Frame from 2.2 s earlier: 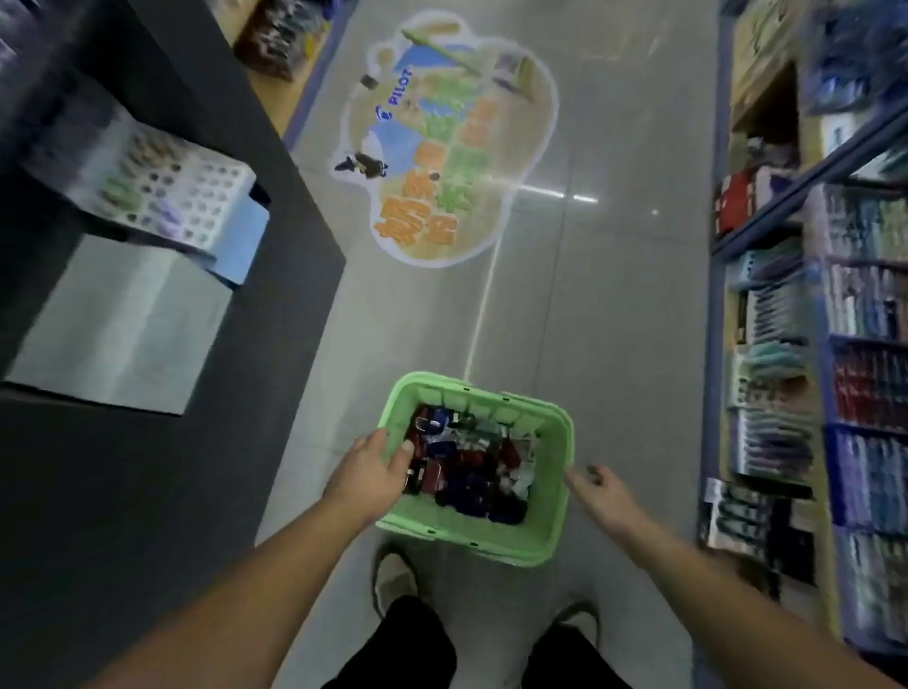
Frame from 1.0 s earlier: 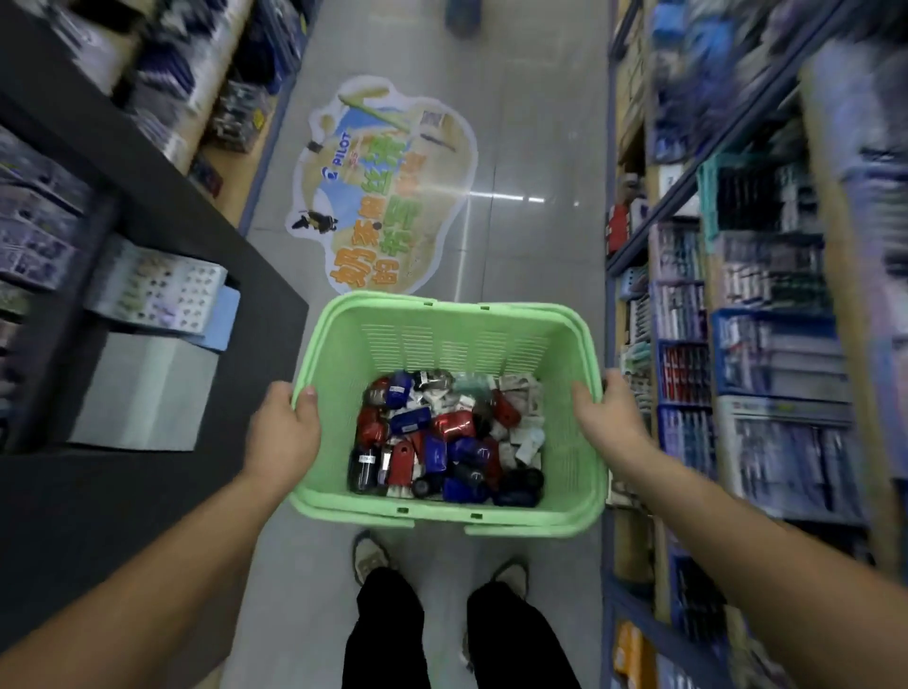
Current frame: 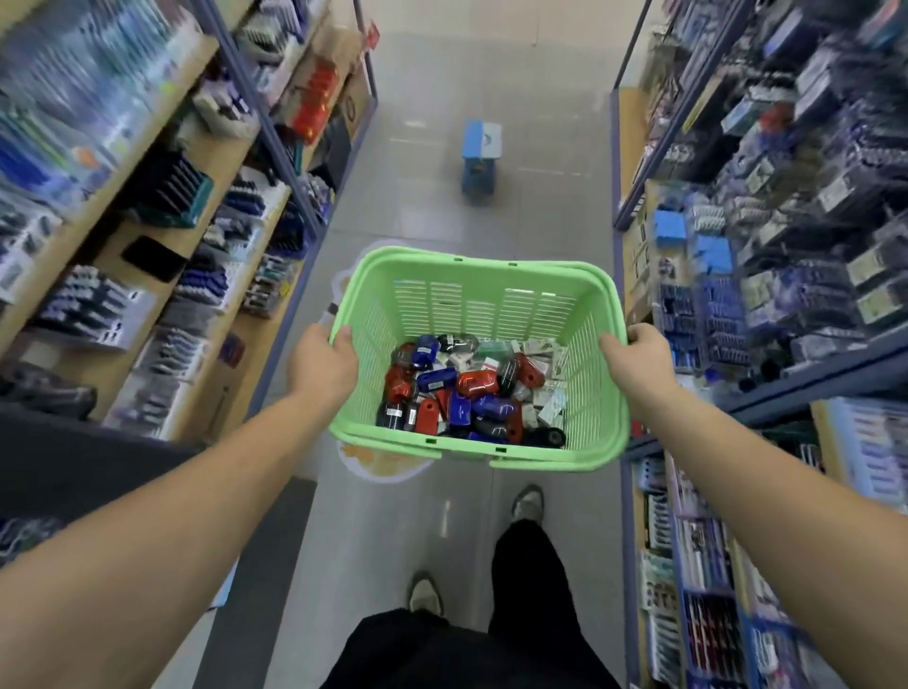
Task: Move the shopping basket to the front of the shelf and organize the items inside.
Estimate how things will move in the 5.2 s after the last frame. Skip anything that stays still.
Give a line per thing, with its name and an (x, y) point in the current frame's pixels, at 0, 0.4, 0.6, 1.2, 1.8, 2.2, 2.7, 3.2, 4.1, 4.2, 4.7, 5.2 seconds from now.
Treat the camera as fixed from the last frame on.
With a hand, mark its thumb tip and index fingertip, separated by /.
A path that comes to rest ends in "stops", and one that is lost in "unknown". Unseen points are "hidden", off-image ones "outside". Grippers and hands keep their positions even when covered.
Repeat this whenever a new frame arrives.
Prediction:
green plastic shopping basket: (478, 358) (504, 197) (488, 127) outside outside outside outside outside (385, 91) (386, 102) (388, 109) (393, 113)
left hand: (341, 324)/(335, 343) (382, 190)/(373, 215) (370, 135)/(368, 163) outside/(350, 18) outside outside outside outside (361, 132)/(377, 147) (363, 142)/(377, 160) (363, 152)/(374, 166) (373, 156)/(377, 166)
right hand: (608, 337)/(613, 344) (598, 189)/(602, 199) (570, 125)/(578, 129) outside outside outside outside outside (378, 84)/(395, 91) (379, 93)/(395, 100) (373, 98)/(382, 110) (378, 108)/(383, 112)

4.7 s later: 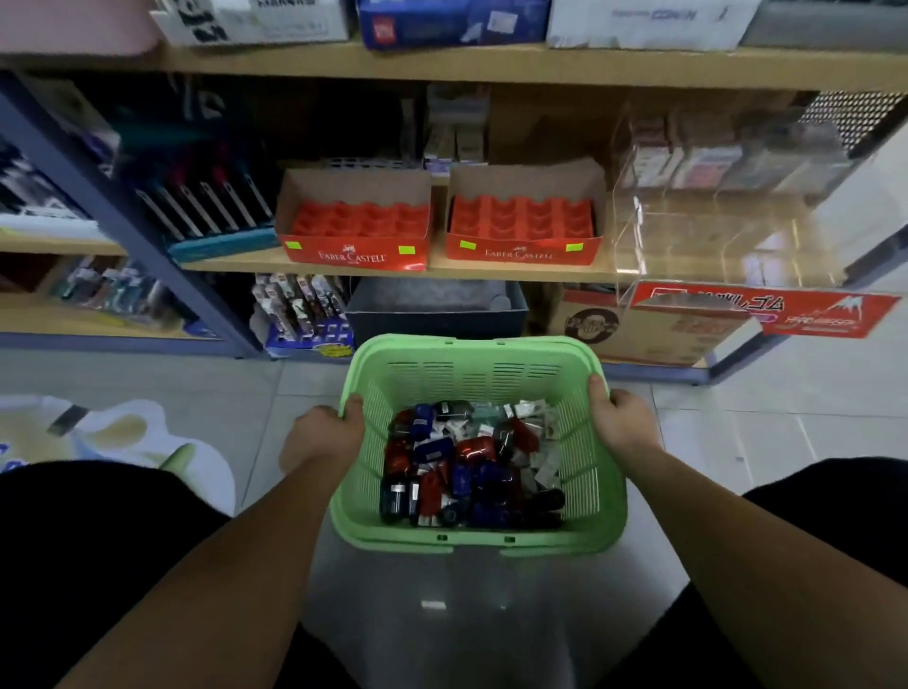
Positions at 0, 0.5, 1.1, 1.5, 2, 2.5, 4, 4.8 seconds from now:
green plastic shopping basket: (480, 445) (452, 463) (468, 475) stops
left hand: (352, 395)/(338, 434) (325, 428)/(312, 446) (415, 505)/(401, 521) (415, 524)/(398, 544) (415, 458)/(403, 429) (416, 484)/(413, 459) (401, 483)/(392, 483) (382, 502)/(382, 496)
right hand: (594, 376)/(592, 410) (550, 401)/(578, 415) (474, 473)/(491, 475) (498, 494)/(505, 494) (456, 469)/(466, 450) (438, 511)/(450, 495) (501, 454)/(505, 453) (412, 444)/(423, 433)

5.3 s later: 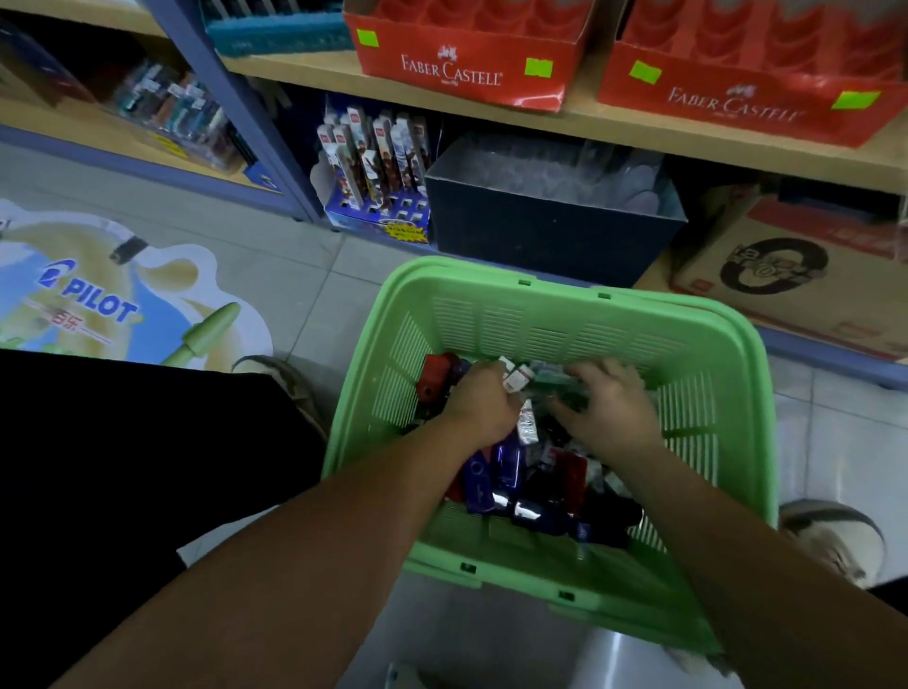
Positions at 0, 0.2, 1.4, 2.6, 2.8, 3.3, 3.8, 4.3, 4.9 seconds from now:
blue pencil sharpener: hidden hidden hidden hidden hidden hidden hidden (481, 387) (501, 345)
left hand: (518, 394)/(508, 385) (520, 380)/(486, 362) (507, 387)/(498, 372) (528, 414)/(516, 377) (543, 417)/(532, 373) (591, 425)/(575, 369) (508, 457)/(506, 404) (460, 385)/(473, 358) (471, 430)/(496, 400)
right hand: (551, 407)/(569, 373) (564, 416)/(591, 374) (531, 424)/(546, 393) (553, 404)/(591, 374) (560, 397)/(587, 374) (612, 363)/(616, 345) (537, 478)/(546, 442) (527, 427)/(546, 426) (521, 407)/(521, 385)

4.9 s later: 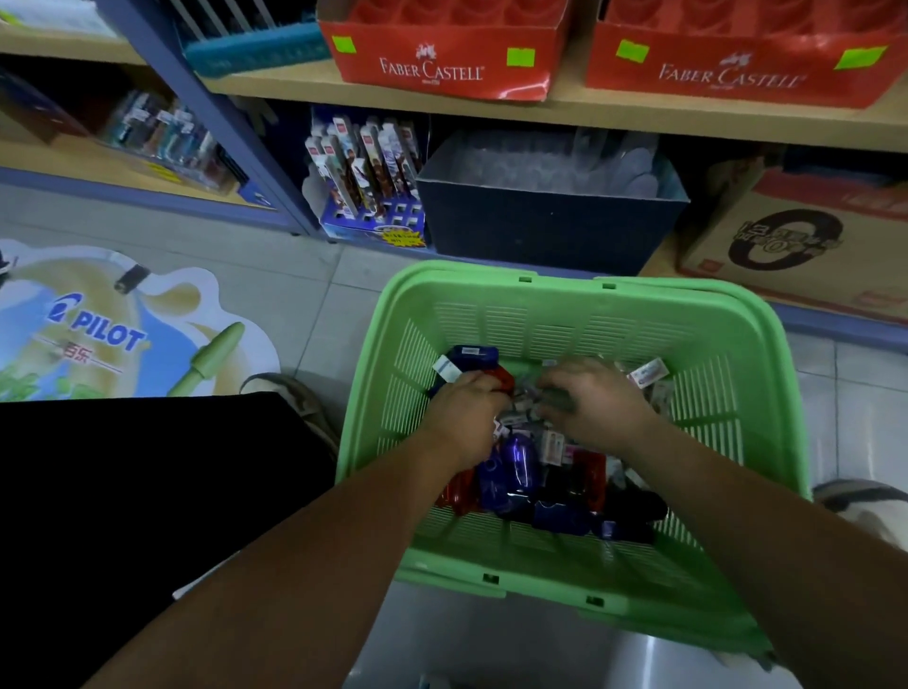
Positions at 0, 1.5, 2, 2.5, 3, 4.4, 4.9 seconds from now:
left hand: (485, 432)/(508, 400) (519, 416)/(500, 398) (531, 415)/(506, 390) (526, 425)/(515, 396) (484, 391)/(458, 358) (501, 414)/(474, 392) (444, 383)/(462, 368)
right hand: (535, 406)/(533, 382) (552, 430)/(562, 394) (533, 436)/(541, 367) (528, 411)/(538, 370) (535, 401)/(546, 375) (530, 389)/(546, 383) (547, 384)/(560, 378)

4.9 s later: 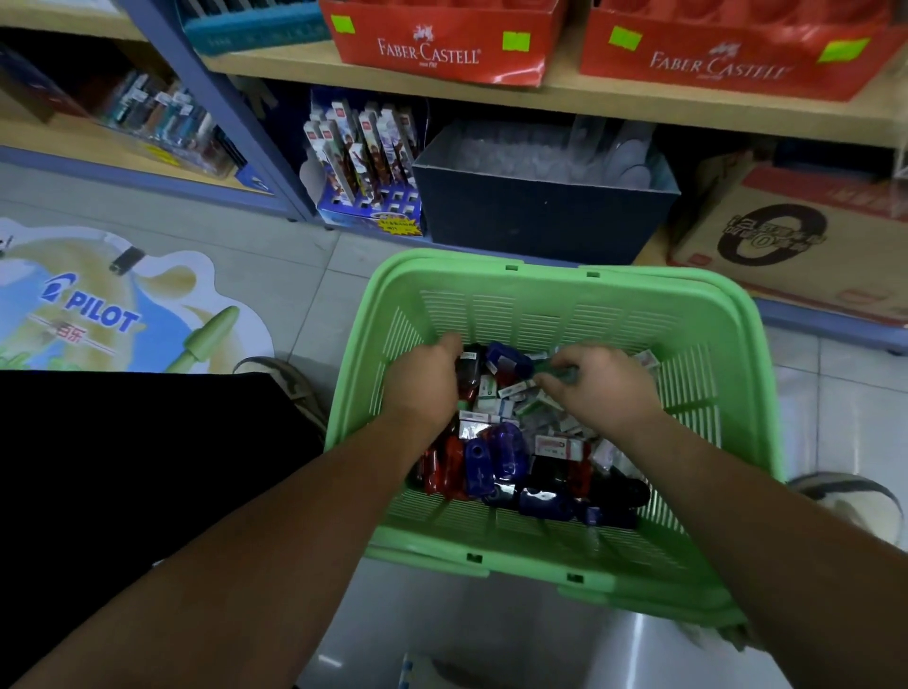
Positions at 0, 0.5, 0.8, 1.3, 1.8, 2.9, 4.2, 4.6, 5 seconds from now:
red pencil sharpener: hidden hidden hidden hidden hidden hidden (495, 414) (471, 373) (448, 352)
handful of small wrapped erasers: hidden hidden hidden (536, 406) (532, 404) (613, 367) hidden hidden hidden
left hand: (433, 369)/(452, 354) (481, 412)/(471, 413) (503, 410)/(484, 390) (513, 425)/(496, 397) (515, 427)/(501, 401) (574, 403)/(578, 360) (508, 442)/(500, 411) (463, 399)/(475, 360) (477, 483)/(482, 424)
right hand: (534, 371)/(547, 366) (554, 394)/(552, 379) (521, 459)/(525, 372) (537, 410)/(528, 365) (545, 400)/(528, 365) (609, 372)/(622, 335) (530, 440)/(533, 405) (509, 506)/(517, 455) (488, 488)/(491, 446)

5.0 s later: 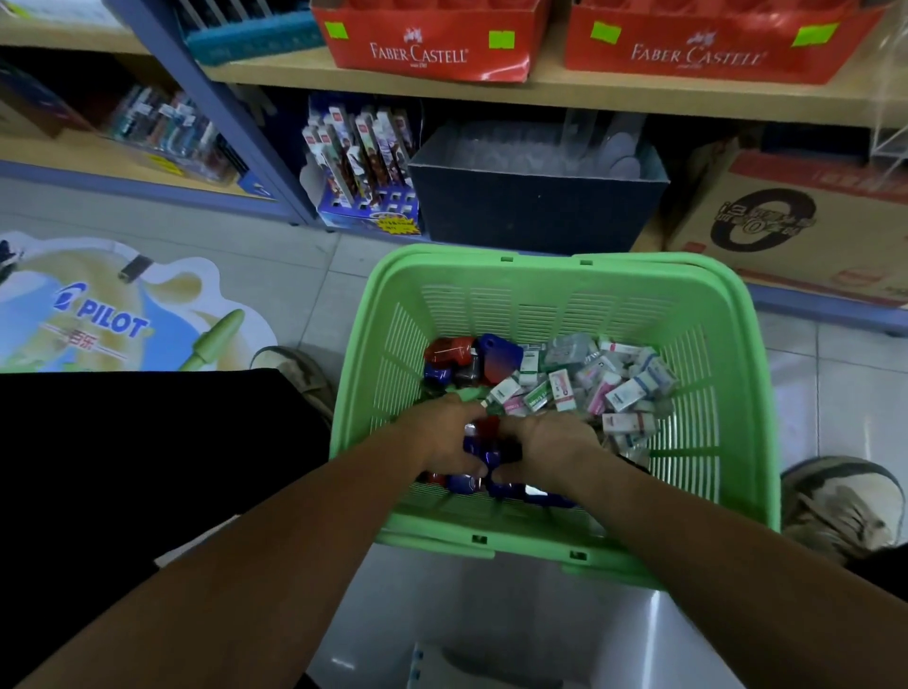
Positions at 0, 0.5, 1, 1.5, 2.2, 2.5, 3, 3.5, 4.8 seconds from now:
blue pencil sharpener: (491, 452) (505, 400) (490, 343) hidden hidden hidden hidden hidden hidden
dark blue pencil sharpener: hidden hidden hidden hidden hidden hidden (469, 413) (488, 344) (459, 369)
left hand: (480, 471)/(484, 415) (454, 458)/(471, 430) (426, 367)/(449, 349) (495, 435)/(484, 394) (458, 352)/(458, 339) (466, 472)/(476, 435) (430, 352)/(453, 326) (470, 448)/(484, 423) (507, 463)/(485, 437)
right hand: (492, 476)/(494, 436) (499, 419)/(508, 396) (492, 356)/(495, 336) (520, 447)/(509, 403) (478, 338)/(482, 330) (501, 441)/(490, 417) (481, 434)/(475, 405) (494, 353)/(492, 344) (516, 451)/(521, 397)

